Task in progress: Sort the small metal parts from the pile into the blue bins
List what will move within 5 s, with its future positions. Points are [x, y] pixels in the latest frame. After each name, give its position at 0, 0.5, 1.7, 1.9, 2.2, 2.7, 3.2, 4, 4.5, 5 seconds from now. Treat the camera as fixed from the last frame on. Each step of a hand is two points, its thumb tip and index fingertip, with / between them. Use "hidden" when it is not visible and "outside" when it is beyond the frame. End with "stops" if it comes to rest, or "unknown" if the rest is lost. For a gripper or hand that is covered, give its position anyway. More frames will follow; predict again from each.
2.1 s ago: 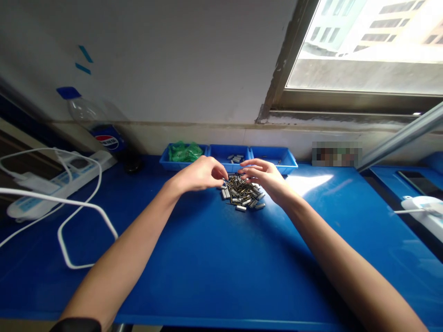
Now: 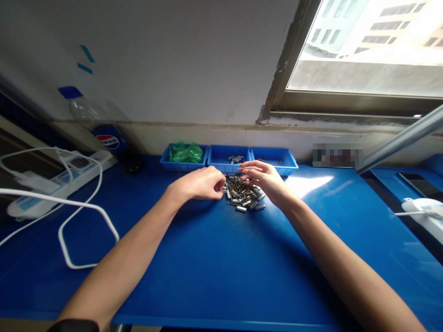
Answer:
silver metal sleeve: [224, 189] [234, 173] hidden hidden hidden hidden hidden hidden hidden hidden
silver metal sleeve: hidden hidden [222, 180] [231, 173] [234, 171] hidden hidden hidden hidden hidden
silver metal sleeve: hidden hidden hidden hidden hidden hidden [227, 178] [238, 170] hidden hidden
left hand: [221, 194]/[220, 196] [234, 178]/[230, 174] [221, 182]/[226, 183] [228, 174]/[233, 171] [233, 174]/[236, 168] [221, 179]/[226, 180] [224, 179]/[229, 179] [231, 177]/[231, 177] [220, 185]/[226, 187] [220, 184]/[223, 188]

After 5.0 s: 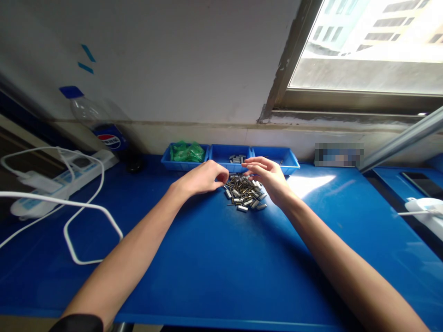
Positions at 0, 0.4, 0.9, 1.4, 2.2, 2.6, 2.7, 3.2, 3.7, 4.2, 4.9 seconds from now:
thin metal pin: hidden hidden [226, 184] [236, 168] [262, 159] hidden hidden hidden hidden hidden hidden
thin metal pin: hidden hidden hidden hidden hidden [223, 186] [224, 183] [238, 169] [259, 160] hidden hidden
left hand: [221, 183]/[224, 187] [222, 186]/[229, 187] [222, 185]/[226, 188] [236, 169]/[232, 166] [219, 187]/[227, 188] [218, 185]/[223, 187] [220, 183]/[226, 183] [239, 170]/[234, 163] [227, 182]/[234, 173] [217, 182]/[232, 176] [242, 165]/[234, 168]
right hand: [246, 166]/[246, 163] [245, 167]/[245, 165] [245, 167]/[245, 165] [243, 171]/[241, 165] [262, 157]/[265, 153] [259, 160]/[260, 156] [257, 161]/[259, 158] [246, 171]/[243, 163] [259, 156]/[261, 154] [257, 157]/[259, 156] [246, 169]/[245, 163]

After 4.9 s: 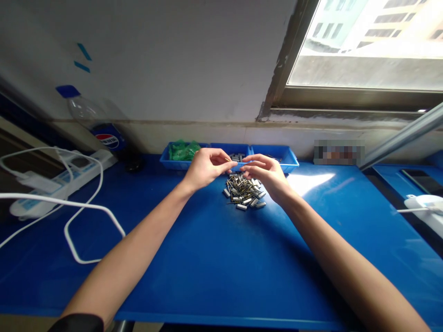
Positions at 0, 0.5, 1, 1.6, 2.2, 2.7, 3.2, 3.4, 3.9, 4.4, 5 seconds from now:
thin metal pin: [235, 162] [239, 166] [263, 155] hidden hidden hidden hidden hidden hidden hidden hidden
thin metal pin: hidden hidden hidden hidden hidden hidden [227, 179] [233, 172] [237, 171] hidden hidden
left hand: [241, 164]/[233, 166] [242, 162]/[221, 177] [235, 180]/[235, 183] [229, 182]/[235, 184] [239, 169]/[234, 160] [223, 185]/[229, 185] [225, 181]/[225, 183] [233, 175]/[231, 169] [236, 174]/[233, 167] [226, 181]/[231, 181] [231, 175]/[234, 174]
right hand: [245, 168]/[244, 162] [243, 170]/[240, 166] [267, 151]/[264, 152] [259, 156]/[257, 158] [243, 167]/[241, 164] [261, 154]/[259, 151] [257, 157]/[254, 155] [251, 159]/[250, 159] [240, 168]/[238, 167] [265, 155]/[261, 151] [255, 159]/[252, 159]

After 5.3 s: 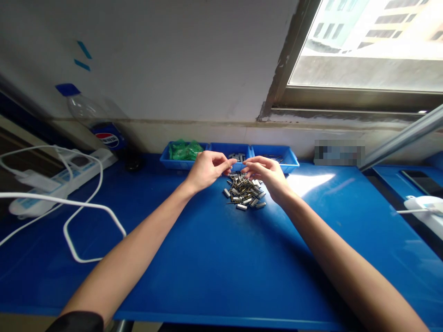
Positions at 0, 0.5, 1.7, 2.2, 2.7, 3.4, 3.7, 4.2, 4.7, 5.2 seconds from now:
thin metal pin: hidden hidden [238, 168] [247, 164] hidden hidden hidden hidden hidden hidden
thin metal pin: hidden hidden hidden hidden hidden hidden [231, 178] [239, 171] [245, 168] hidden
left hand: [240, 162]/[231, 172] [236, 161]/[231, 176] [238, 169]/[234, 163] [235, 176]/[235, 172] [232, 184]/[235, 181] [228, 184]/[233, 180] [228, 179]/[235, 174] [240, 172]/[238, 158] [236, 175]/[235, 170] [225, 182]/[224, 184]
right hand: [246, 163]/[244, 164] [246, 164]/[245, 163] [245, 169]/[241, 163] [251, 163]/[249, 160] [261, 160]/[258, 152] [256, 161]/[255, 156] [256, 162]/[254, 157] [245, 169]/[241, 165] [247, 166]/[246, 165] [260, 158]/[259, 153]

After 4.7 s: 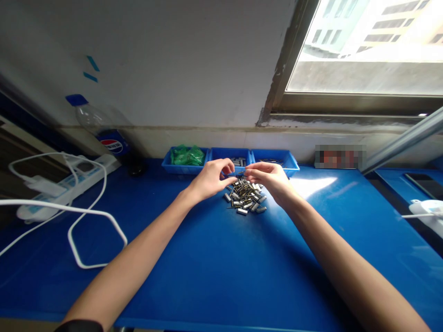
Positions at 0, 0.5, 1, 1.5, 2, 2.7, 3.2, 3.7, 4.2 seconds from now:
thin metal pin: hidden hidden [237, 174] [240, 176] [262, 161] hidden hidden hidden hidden
left hand: [236, 180]/[235, 174] [226, 187]/[224, 189] [236, 177]/[233, 172] [239, 179]/[236, 178] [235, 190]/[235, 189] [235, 168]/[243, 164] [228, 162]/[236, 153] [237, 171]/[239, 153] [235, 170]/[238, 166]
right hand: [247, 171]/[246, 169] [260, 162]/[259, 158] [246, 168]/[245, 169] [242, 176]/[241, 174] [265, 160]/[265, 155] [255, 167]/[253, 165] [246, 177]/[245, 177] stops

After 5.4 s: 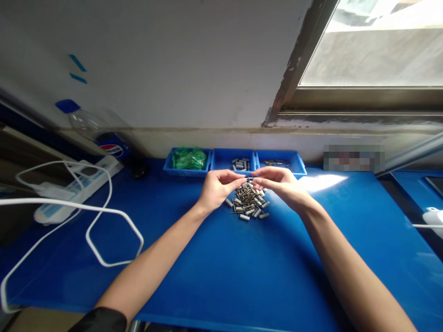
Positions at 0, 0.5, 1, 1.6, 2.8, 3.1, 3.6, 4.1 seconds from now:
thin metal pin: [249, 178] [257, 181] [272, 166] hidden hidden hidden hidden hidden
left hand: [250, 183]/[245, 179] [260, 185]/[253, 181] [239, 191]/[246, 192] [238, 190]/[248, 187] [250, 184]/[247, 189] [233, 190]/[238, 189] [231, 190]/[237, 190] [242, 186]/[246, 177]
right hand: [255, 181]/[252, 176] [259, 180]/[258, 180] [277, 165]/[277, 164] [269, 175]/[265, 177] [260, 186]/[259, 183] [269, 182]/[273, 169] [268, 182]/[268, 176] [255, 190]/[254, 181]

